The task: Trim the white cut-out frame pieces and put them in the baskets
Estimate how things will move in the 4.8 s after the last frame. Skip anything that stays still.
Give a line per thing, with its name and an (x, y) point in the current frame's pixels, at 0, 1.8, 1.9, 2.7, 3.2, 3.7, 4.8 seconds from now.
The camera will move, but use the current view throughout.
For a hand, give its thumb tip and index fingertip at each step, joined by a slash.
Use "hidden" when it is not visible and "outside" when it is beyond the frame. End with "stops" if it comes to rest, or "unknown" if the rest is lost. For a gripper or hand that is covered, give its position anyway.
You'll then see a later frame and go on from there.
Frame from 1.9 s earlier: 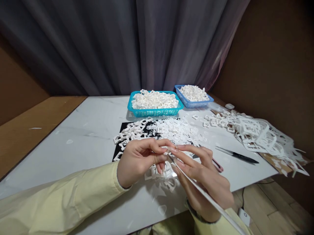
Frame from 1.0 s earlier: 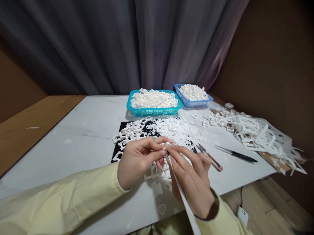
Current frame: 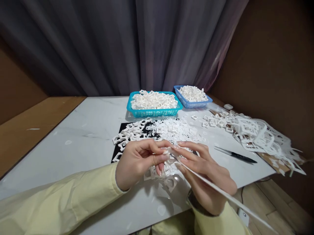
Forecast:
craft blade with white-wrapped handle: (216, 188) (239, 177) (236, 175) (217, 157) (226, 156) (225, 154) (227, 156)
white cut-out frame piece: hidden hidden hidden (186, 143) (191, 139) (192, 140) (189, 143)
left hand: (170, 157)/(161, 162) (179, 128)/(173, 131) (178, 131)/(177, 128) (183, 150)/(194, 138) (192, 144)/(190, 143) (194, 143)/(191, 144) (190, 140)/(189, 145)
right hand: (180, 165)/(180, 168) (210, 147)/(218, 143) (210, 147)/(217, 142) (192, 148)/(189, 147) (199, 145)/(197, 144) (199, 146)/(197, 147) (201, 148)/(202, 148)

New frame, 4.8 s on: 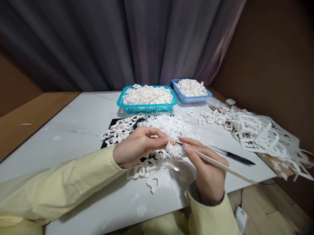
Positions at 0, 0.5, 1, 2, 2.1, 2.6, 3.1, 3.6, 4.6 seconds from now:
craft blade with white-wrapped handle: (212, 161) (207, 157) (199, 159) (209, 166) (210, 169) (228, 183) (209, 160) (233, 184) (209, 197)
white cut-out frame piece: (170, 144) (169, 149) (167, 160) (164, 162) (166, 162) (177, 146) (171, 147) (172, 150) (173, 159)
left hand: (172, 140)/(171, 145) (171, 145)/(168, 151) (172, 158)/(174, 161) (174, 159)/(171, 161) (175, 159)/(172, 161) (177, 151)/(173, 144) (172, 153)/(170, 150) (171, 155)/(165, 153) (173, 160)/(165, 158)
right hand: (185, 149)/(184, 150) (181, 153)/(178, 158) (177, 162)/(175, 168) (179, 164)/(174, 165) (177, 167)/(170, 168) (188, 159)/(182, 158) (186, 152)/(179, 147) (193, 159)/(190, 157) (184, 165)/(178, 170)

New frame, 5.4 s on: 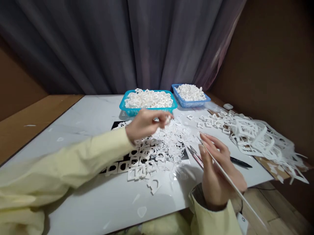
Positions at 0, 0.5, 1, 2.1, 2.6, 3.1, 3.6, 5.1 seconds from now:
craft blade with white-wrapped handle: (227, 177) (219, 175) (216, 178) (206, 175) (205, 183) (198, 185) (204, 183) (197, 186)
left hand: (163, 121)/(166, 124) (171, 102)/(170, 99) (154, 121)/(150, 125) (166, 151)/(166, 155) (168, 155)/(168, 156) stops
right hand: (198, 150)/(201, 146) (194, 150)/(196, 145) (191, 151)/(193, 146) (178, 162)/(173, 159) (179, 164)/(173, 162) (177, 164)/(169, 159) (180, 163)/(172, 160) (176, 163)/(169, 160)

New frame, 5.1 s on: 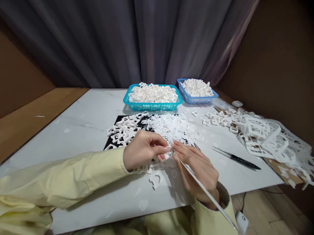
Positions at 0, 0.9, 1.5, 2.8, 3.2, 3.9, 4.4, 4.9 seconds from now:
craft blade with white-wrapped handle: (201, 185) (205, 183) (193, 186) (210, 175) (212, 178) (212, 179) (210, 180) (224, 177)
white cut-out frame piece: (168, 151) (169, 151) (168, 150) (173, 139) (169, 151) (167, 152) (165, 151) (162, 151)
left hand: (170, 151)/(169, 152) (171, 150)/(170, 151) (173, 150)/(171, 150) (174, 144)/(171, 139) (176, 147)/(167, 145) (173, 145)/(167, 145) (173, 142)/(163, 146) (172, 142)/(160, 147)
right hand: (179, 160)/(172, 156) (179, 159)/(173, 155) (178, 161)/(170, 152) (182, 156)/(178, 154) (180, 160)/(175, 158) (180, 160)/(175, 157) (179, 161)/(175, 156) (195, 155)/(196, 149)

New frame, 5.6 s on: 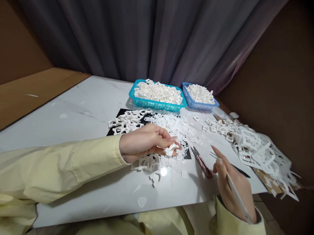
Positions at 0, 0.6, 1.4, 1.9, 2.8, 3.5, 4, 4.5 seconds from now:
craft blade with white-wrapped handle: (233, 187) (256, 188) (221, 192) (219, 191) (202, 190) (212, 182) (190, 186) (233, 183)
left hand: (183, 141)/(169, 146) (181, 145)/(169, 148) (181, 147)/(178, 149) (180, 148)/(179, 151) (177, 145)/(179, 148) (180, 134)/(173, 140) (178, 136)/(170, 141) (180, 139)/(172, 144)
right hand: (217, 161)/(212, 149) (217, 167)/(221, 172) (189, 162)/(186, 166) (189, 164)/(187, 166) (188, 163)/(179, 160) (183, 156)/(185, 166) (180, 154)/(174, 148) (226, 161)/(225, 149)

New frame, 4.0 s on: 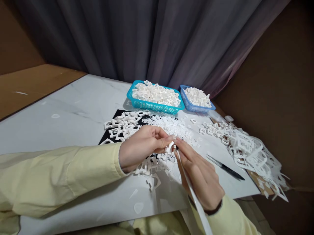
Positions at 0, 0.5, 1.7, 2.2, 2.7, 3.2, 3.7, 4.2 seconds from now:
craft blade with white-wrapped handle: (191, 191) (231, 186) (223, 189) (222, 190) (224, 190) (221, 190) stops
pink-handled thread snips: (200, 165) (200, 165) (199, 160) (197, 165) (196, 166) (195, 166) stops
white cut-out frame piece: (171, 147) (171, 150) (169, 159) (168, 162) stops
left hand: (179, 140)/(171, 145) (181, 142)/(173, 147) (184, 156)/(175, 157) (186, 157)/(173, 160) (186, 158)/(173, 162) (185, 158)/(173, 160) (186, 157)/(173, 158) (184, 159)/(173, 157)
right hand: (181, 157)/(175, 152) (224, 164)/(222, 151) (199, 169)/(195, 155) (199, 172)/(193, 158) (200, 173)/(194, 160) (198, 175)/(191, 158) stops

